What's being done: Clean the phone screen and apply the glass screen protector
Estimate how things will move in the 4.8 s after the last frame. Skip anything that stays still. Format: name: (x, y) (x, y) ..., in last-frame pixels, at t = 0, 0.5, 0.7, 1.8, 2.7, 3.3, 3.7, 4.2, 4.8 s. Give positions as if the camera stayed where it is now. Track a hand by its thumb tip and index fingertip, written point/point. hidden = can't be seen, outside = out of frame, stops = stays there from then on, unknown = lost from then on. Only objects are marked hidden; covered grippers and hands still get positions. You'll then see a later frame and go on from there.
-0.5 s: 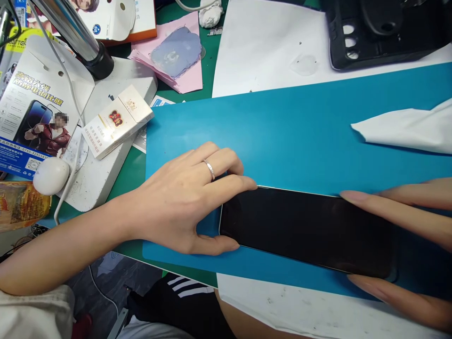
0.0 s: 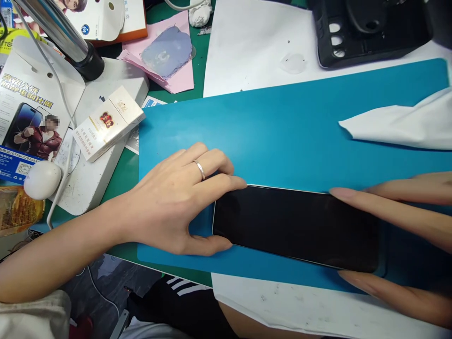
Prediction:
clear glass screen protector: (298, 226) (295, 224) (290, 220) (271, 213) (288, 217) (278, 211) (286, 215) (287, 216) (284, 214)
left hand: (230, 235)/(246, 192) (227, 235)/(245, 189) (227, 230)/(250, 187) (218, 218)/(250, 178) (224, 231)/(251, 187) (224, 228)/(254, 183) (227, 233)/(250, 182) (227, 241)/(245, 188) (224, 236)/(244, 184)

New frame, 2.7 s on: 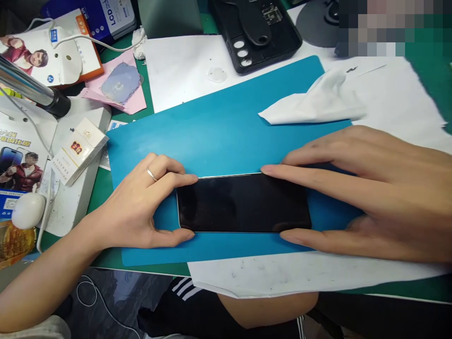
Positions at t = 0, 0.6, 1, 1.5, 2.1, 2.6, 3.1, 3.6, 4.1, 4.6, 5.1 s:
clear glass screen protector: (244, 202) (232, 199) (239, 201) (240, 202) (238, 200) (239, 201) (229, 195) stops
white cleaning cloth: (316, 104) (316, 104) (316, 104) (316, 104) (316, 104) (316, 104) (316, 104) (338, 146) (208, 209) (273, 197) (219, 191)
left hand: (190, 226)/(199, 184) (189, 223)/(200, 180) (193, 227)/(198, 180) (193, 234)/(196, 185) (191, 230)/(195, 182) (193, 230)/(197, 181) (189, 224)/(202, 179) (201, 229)/(190, 175) (199, 223)/(188, 180) (199, 228)/(186, 179) (198, 223)/(187, 178)
right hand: (279, 215)/(261, 175) (282, 221)/(267, 176) (283, 222)/(265, 177) (280, 219)/(257, 180) (278, 219)/(259, 177) (280, 223)/(256, 176) (329, 125)/(318, 90) (341, 167)/(313, 169) (211, 249)/(189, 232) (269, 231)/(258, 202) (216, 222)/(203, 194)

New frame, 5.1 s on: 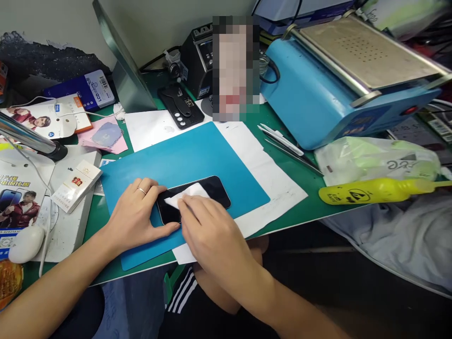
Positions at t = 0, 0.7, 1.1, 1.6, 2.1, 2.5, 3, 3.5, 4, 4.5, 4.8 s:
white cleaning cloth: (187, 197) (216, 188) (205, 193) (205, 195) (202, 202) (190, 210) (202, 196) (205, 207) (207, 207) (171, 196) (190, 183)
right hand: (187, 214)/(177, 199) (228, 206)/(212, 194) (217, 207)/(199, 198) (222, 206)/(200, 202) (218, 214)/(196, 207) (206, 223)/(185, 216) (218, 215)/(197, 206) (212, 223)/(198, 211) (215, 220)/(200, 212) (155, 238)/(165, 202) (188, 206)/(184, 185)

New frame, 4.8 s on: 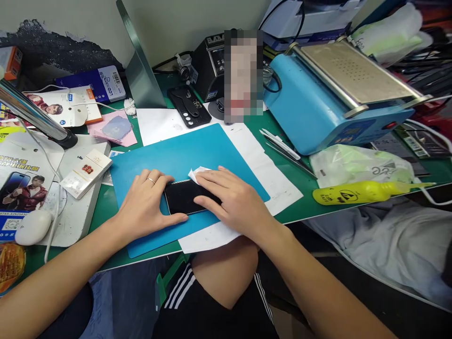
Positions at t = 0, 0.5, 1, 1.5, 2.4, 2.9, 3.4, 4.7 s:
clear glass screen protector: (196, 196) (196, 196) (196, 196) (196, 196) (196, 196) (196, 196) (196, 196) (183, 206)
white cleaning cloth: (199, 175) (229, 178) (231, 188) (259, 184) (248, 184) (246, 175) stops
left hand: (187, 218)/(173, 185) (185, 213)/(172, 187) (186, 212)/(175, 186) (186, 211)/(173, 183) (182, 218)/(173, 181) (183, 220)/(171, 166) (184, 217)/(174, 167) (187, 217)/(177, 162)
right hand: (196, 197)/(191, 178) (214, 211)/(218, 177) (220, 219)/(220, 194) (267, 186)/(253, 184) (243, 180)/(240, 181) (177, 187)/(169, 192) (170, 191)/(171, 193) (167, 181)/(174, 192)

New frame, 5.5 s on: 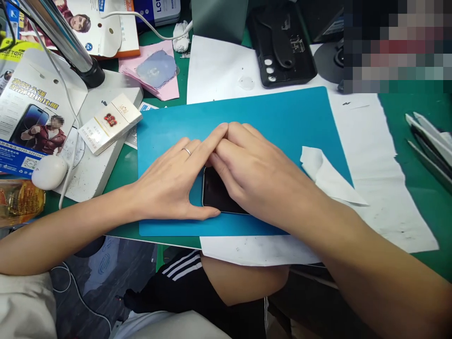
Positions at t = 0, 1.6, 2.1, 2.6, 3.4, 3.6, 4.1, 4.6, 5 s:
clear glass screen protector: (222, 195) (260, 184) (268, 181) (266, 158) (254, 140) stops
white cleaning cloth: (328, 178) (328, 178) (328, 178) (328, 178) (337, 192) (269, 194) (282, 187) (261, 188) (218, 180)
left hand: (219, 210)/(236, 132) (220, 200)/(232, 148) (228, 196)/(238, 149) (221, 148)/(224, 133) (220, 188)/(216, 180) (218, 182)/(214, 173) (213, 194)/(223, 163) (203, 189)/(230, 154) (207, 195)/(231, 168)

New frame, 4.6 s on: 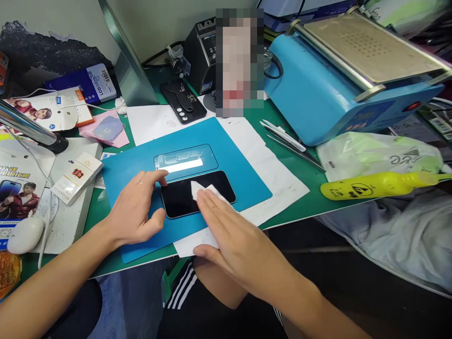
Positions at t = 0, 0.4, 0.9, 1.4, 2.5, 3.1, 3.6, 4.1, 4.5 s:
white cleaning cloth: (205, 192) (173, 197) (185, 200) (179, 199) (190, 199) (188, 191) (227, 190) (182, 186) (212, 197)
left hand: (161, 206)/(169, 177) (168, 210)/(175, 186) (178, 211)/(178, 201) (169, 200)/(167, 192) (141, 194)/(155, 195) (159, 194)/(168, 188) (153, 190)/(168, 186) stops
right hand: (193, 240)/(195, 191) (181, 228)/(171, 200) (187, 210)/(185, 205) (185, 191)/(183, 200) (156, 258)/(166, 196) (155, 241)/(164, 187) (193, 239)/(213, 179) (127, 265)/(156, 188) (182, 263)/(193, 195)

